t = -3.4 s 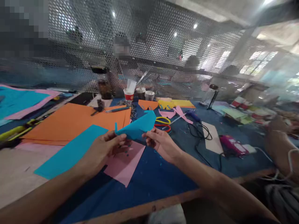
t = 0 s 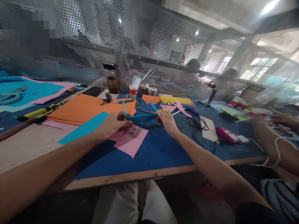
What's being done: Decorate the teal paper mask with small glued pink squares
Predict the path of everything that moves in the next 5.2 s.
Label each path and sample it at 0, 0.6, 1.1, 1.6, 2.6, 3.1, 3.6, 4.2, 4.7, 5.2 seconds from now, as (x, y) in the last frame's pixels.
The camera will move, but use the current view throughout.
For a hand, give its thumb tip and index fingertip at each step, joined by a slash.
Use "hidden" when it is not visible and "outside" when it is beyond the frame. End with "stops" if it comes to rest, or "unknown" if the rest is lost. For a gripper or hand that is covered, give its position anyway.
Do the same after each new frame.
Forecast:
teal paper mask: (141, 118) (141, 119) (134, 116) (143, 109) (141, 111) (139, 108) (136, 122) (137, 123) (137, 125) (136, 120)
left hand: (135, 123)/(132, 120) (135, 119)/(132, 117) (124, 110)/(124, 106) (148, 119)/(147, 113) (147, 121)/(148, 121) (147, 121)/(149, 122) (145, 120)/(146, 120) (147, 122)/(148, 122) (146, 122)/(148, 124) (146, 119)/(146, 120)
right hand: (157, 111)/(156, 118) (159, 110)/(157, 113) (153, 113)/(152, 117) (147, 121)/(149, 121) (152, 118)/(152, 120) (152, 120)/(153, 123) (148, 121)/(148, 120) (149, 122)/(149, 124) (150, 123)/(148, 126) (150, 119)/(150, 125)

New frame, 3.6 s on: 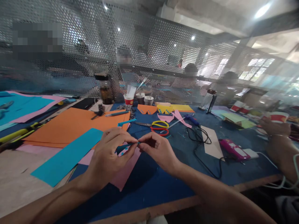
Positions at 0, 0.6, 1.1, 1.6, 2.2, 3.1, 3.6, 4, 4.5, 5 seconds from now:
teal paper mask: (123, 147) (125, 149) (124, 151) (123, 145) (131, 129) (140, 141) (132, 160) (127, 164) (121, 168) (116, 171)
left hand: (135, 144)/(136, 143) (137, 146)/(138, 147) (137, 146)/(139, 149) (136, 142)/(136, 144) (136, 152)/(142, 155) (142, 172)/(150, 155) (136, 134)/(140, 131) (140, 133)/(140, 132) (139, 133)/(140, 135) (140, 134)/(140, 138)
right hand: (139, 145)/(139, 142) (141, 145)/(141, 147) (142, 147)/(139, 150) (141, 142)/(141, 148) (145, 132)/(143, 128) (150, 127)/(149, 126) (142, 136)/(140, 133) (142, 131)/(141, 130) (143, 133)/(141, 132) (144, 136)/(141, 137)

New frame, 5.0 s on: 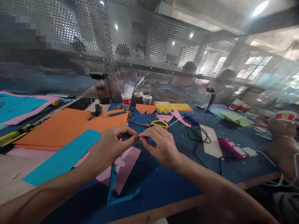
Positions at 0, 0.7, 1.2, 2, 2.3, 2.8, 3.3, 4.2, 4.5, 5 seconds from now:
teal paper mask: (113, 175) (115, 180) (117, 178) (111, 176) (114, 178) (111, 179) (113, 178) (125, 180) (122, 181) (126, 179)

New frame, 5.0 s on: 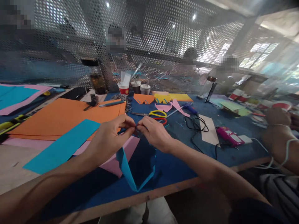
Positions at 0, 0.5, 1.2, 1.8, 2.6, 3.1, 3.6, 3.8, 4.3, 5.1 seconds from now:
teal paper mask: (125, 164) (118, 149) (134, 136) (135, 135) (137, 126) stops
small pink paper sheet: (119, 158) (119, 158) (119, 158) (119, 158) (119, 158) (119, 158) (122, 149) (122, 150) (120, 148) (114, 141)
left hand: (136, 128)/(135, 127) (122, 118)/(119, 119) (115, 120)/(123, 123) (119, 125)/(122, 123) (115, 118)/(116, 116) (117, 124)/(117, 123) (124, 174)/(123, 162) (121, 167)/(123, 166) (120, 167)/(123, 163) (106, 132)/(103, 136)
right hand: (138, 126)/(137, 129) (131, 158)/(133, 149) (152, 128)/(152, 130) (153, 124)/(153, 127) (150, 126)/(150, 126) (151, 125)/(150, 125) (146, 133)/(143, 131) (139, 143)/(137, 141) (133, 155)/(130, 150) (137, 133)/(139, 136)

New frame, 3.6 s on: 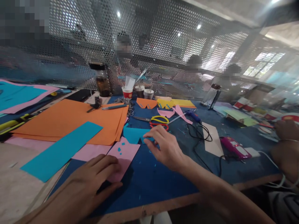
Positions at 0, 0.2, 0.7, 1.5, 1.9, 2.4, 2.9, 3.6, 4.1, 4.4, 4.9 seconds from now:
small pink paper sheet: (121, 158) (121, 158) (120, 156) (117, 148) (124, 146) (123, 146) (123, 148) (122, 155) (125, 158) (126, 151) (128, 156)
left hand: (121, 184)/(121, 170) (119, 176)/(121, 174) (118, 176)/(120, 171) (106, 138)/(103, 142) unknown
right hand: (146, 141)/(143, 138) (139, 151)/(137, 148) (132, 164)/(129, 157) (138, 141)/(139, 143) (145, 135)/(145, 137) (146, 136)/(145, 137) (147, 136)/(145, 139) (137, 146)/(139, 150) (138, 145)/(139, 148) (143, 144)/(140, 143) (146, 140)/(143, 140)

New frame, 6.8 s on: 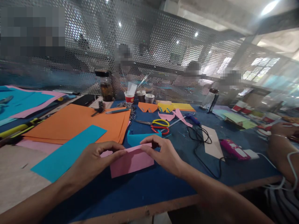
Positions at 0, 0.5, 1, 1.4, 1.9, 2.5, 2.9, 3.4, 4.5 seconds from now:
small pink paper sheet: (132, 161) (133, 165) (128, 165) (127, 160) (127, 152) (130, 176) (135, 178) (139, 172) (139, 174)
left hand: (127, 150)/(126, 154) (128, 153)/(127, 155) (126, 148)/(125, 153) (124, 145)/(124, 147) (118, 139)/(119, 135) (114, 208)/(133, 205) (119, 204)/(130, 203) (125, 196)/(129, 193) (128, 189)/(121, 195)
right hand: (143, 147)/(141, 145) (141, 148)/(140, 149) (142, 148)/(140, 149) (148, 144)/(141, 140) (150, 147)/(144, 147) (149, 199)/(141, 196) (145, 203)/(145, 202) (146, 190)/(148, 193) (150, 190)/(153, 194)

